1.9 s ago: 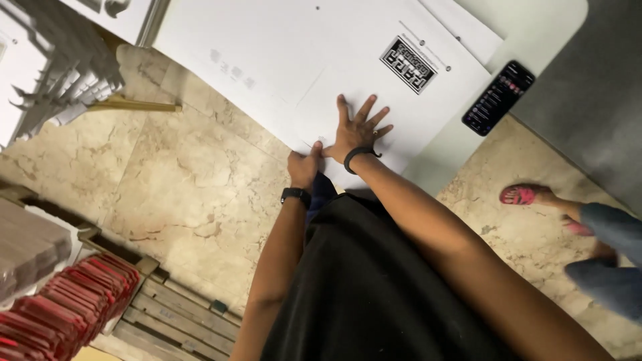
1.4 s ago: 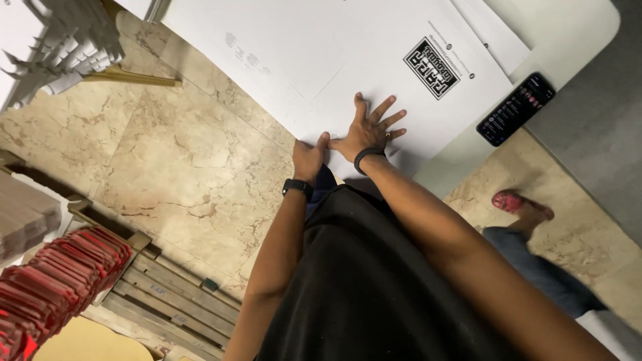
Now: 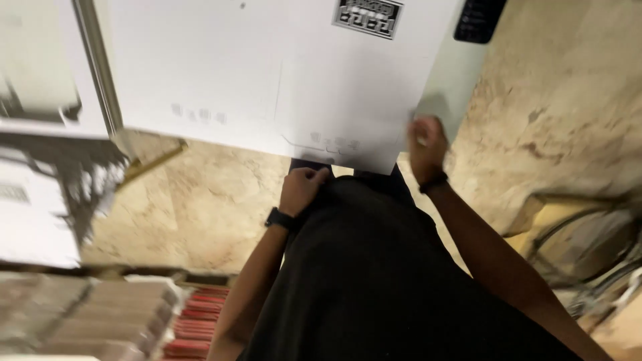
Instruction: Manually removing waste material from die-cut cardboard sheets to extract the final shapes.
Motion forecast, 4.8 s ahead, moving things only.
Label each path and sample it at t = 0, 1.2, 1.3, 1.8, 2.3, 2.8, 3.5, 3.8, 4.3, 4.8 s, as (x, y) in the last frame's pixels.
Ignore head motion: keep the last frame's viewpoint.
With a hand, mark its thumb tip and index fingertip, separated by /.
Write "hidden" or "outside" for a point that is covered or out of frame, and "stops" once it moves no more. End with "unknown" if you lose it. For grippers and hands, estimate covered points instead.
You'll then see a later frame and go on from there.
stack of white die-cut cardboard sheets with two black logos: (281, 55) (281, 41) (281, 42) (283, 45) (289, 44) (283, 38) (283, 46) stops
left hand: (331, 171)/(323, 179) (374, 153)/(416, 97) (375, 153)/(416, 97) (360, 129)/(406, 92) (373, 153)/(411, 90) (399, 118)/(414, 32) (402, 114)/(412, 33) (400, 115)/(413, 31) (428, 52)/outside (433, 29)/outside
right hand: (408, 125)/(416, 119) (392, 160)/(379, 160) (393, 160)/(380, 160) (386, 139)/(376, 156) (392, 142)/(387, 156) (424, 75)/(415, 98) (420, 77)/(415, 94) (433, 53)/(437, 64) (428, 51)/(437, 61) outside

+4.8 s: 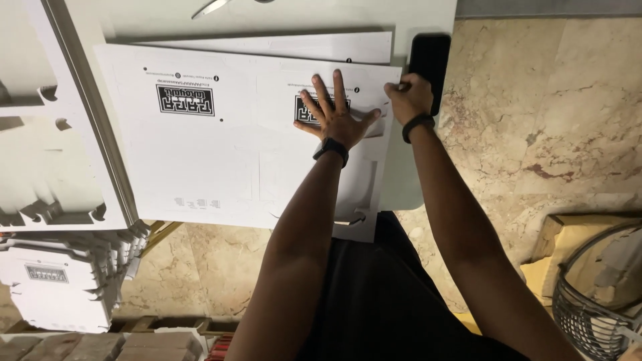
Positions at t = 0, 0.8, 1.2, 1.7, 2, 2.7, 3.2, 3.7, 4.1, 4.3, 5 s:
left hand: (380, 113)/(334, 72) (371, 102)/(333, 74) (382, 115)/(335, 73) (375, 153)/(335, 98) (378, 153)/(335, 97) (378, 154)/(337, 98) (373, 152)/(337, 96) (371, 151)/(338, 97) (369, 151)/(338, 98) (362, 147)/(335, 98) (371, 150)/(335, 94)
right hand: (388, 86)/(395, 83) (366, 90)/(368, 88) (378, 101)/(390, 106) (382, 143)/(389, 140) (383, 145)/(390, 142) (383, 153)/(388, 148) (377, 152)/(387, 148) (379, 147)/(372, 156) (382, 143)/(376, 150) (372, 146)/(371, 154) (382, 142)/(385, 153)

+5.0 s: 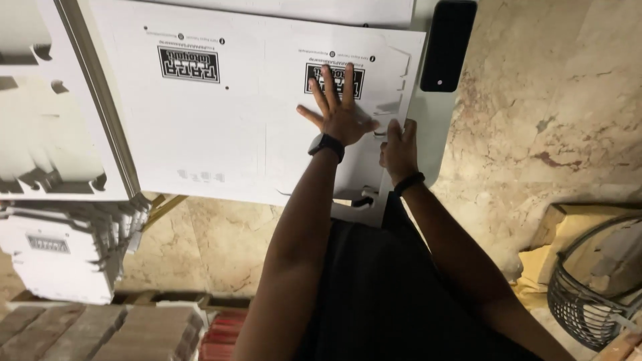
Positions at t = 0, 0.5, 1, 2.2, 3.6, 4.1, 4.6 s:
stack of white die-cut cardboard sheets with two black logos: (264, 112) (259, 120) (257, 115) (242, 106) (261, 112) (252, 99) (250, 109)
left hand: (381, 127)/(346, 66) (344, 40)/(348, 25) (347, 48)/(355, 32) (297, 40)/(300, 18) (279, 58)/(275, 58) (269, 47)/(258, 40) (274, 70)/(262, 57)
right hand: (394, 119)/(396, 130) (342, 127)/(355, 109) (331, 139)/(345, 121) (321, 166)/(327, 150) (287, 69)/(286, 84) (268, 66)/(276, 84) (272, 59)/(273, 77)

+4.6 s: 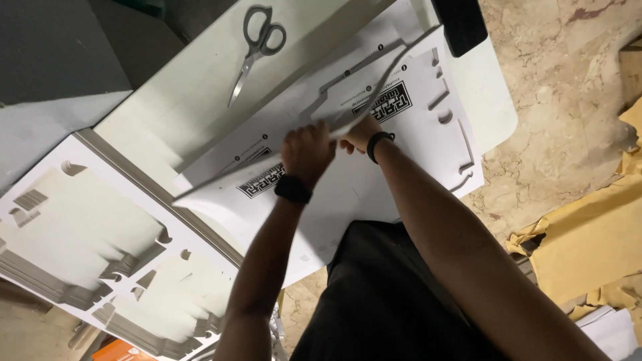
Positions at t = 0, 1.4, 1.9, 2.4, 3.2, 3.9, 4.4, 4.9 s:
stack of white die-cut cardboard sheets with two black logos: (336, 180) (341, 182) (346, 199) (366, 203) (342, 189) (353, 199) (368, 222) (360, 206)
left hand: (334, 137)/(320, 135) (218, 201)/(215, 199) (230, 213)/(237, 232) (299, 238)/(302, 273) (240, 232)/(209, 234) (348, 257)/(355, 248) (373, 259)/(360, 254) (363, 255)/(351, 257)
right hand: (326, 130)/(337, 143) (335, 147)/(348, 153) (335, 148)/(346, 153) (337, 151)/(345, 156) (352, 175)/(363, 181) (380, 200)/(395, 199) (393, 234)/(406, 229) (390, 224)/(400, 219)

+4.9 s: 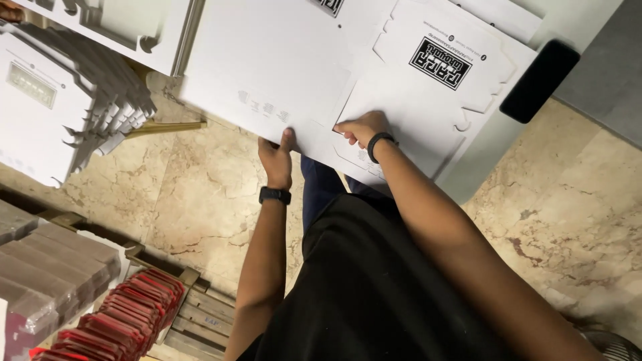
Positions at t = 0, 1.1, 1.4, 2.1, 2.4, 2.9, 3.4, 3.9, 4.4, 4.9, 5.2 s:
stack of white die-cut cardboard sheets with two black logos: (356, 62) (353, 64) (354, 63) (355, 76) (359, 60) (354, 50) (354, 50) (359, 39) (361, 44) (355, 52) (356, 54)
left hand: (289, 123)/(273, 123) (342, 153)/(322, 153) (327, 145)/(315, 146) (351, 138)/(336, 168) (299, 127)/(303, 151) (265, 63)/(259, 75) (391, 3)/outside (395, 10)/outside (403, 6)/outside (379, 23)/(382, 10) (380, 23)/(381, 10)
right hand: (338, 127)/(346, 136) (336, 143)/(351, 154) (333, 149)/(353, 156) (364, 149)/(367, 135) (343, 148)/(353, 153) (371, 93)/(370, 110) (386, 32)/(381, 52) (385, 31)/(371, 68) (385, 30)/(373, 66) (382, 42)/(369, 75) (385, 40)/(370, 70)

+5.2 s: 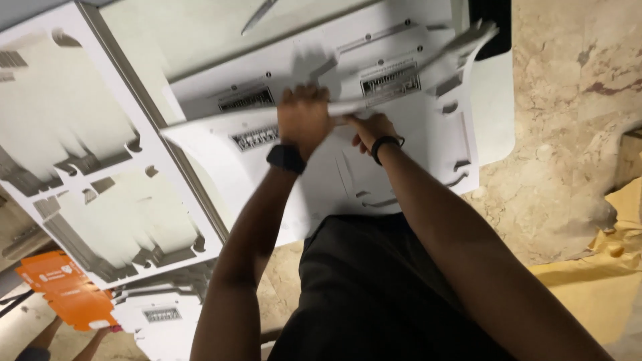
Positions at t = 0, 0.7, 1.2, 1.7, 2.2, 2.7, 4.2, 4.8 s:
stack of white die-cut cardboard sheets with two black logos: (336, 150) (332, 163) (335, 149) (334, 148) (328, 156) (333, 159) (339, 140) (343, 153)
left hand: (331, 107)/(324, 102) (355, 139)/(353, 128) (247, 139)/(222, 131) (235, 168)/(221, 173) (233, 187)/(226, 188) (235, 199)/(232, 206) (237, 188)/(214, 192) (237, 207)/(239, 222)
right hand: (345, 117)/(353, 143) (349, 123)/(356, 143) (339, 121)/(354, 140) (337, 125)/(350, 138) (337, 127)/(349, 135) (352, 146)/(358, 151) (347, 145)/(360, 156) (347, 143)/(361, 155)

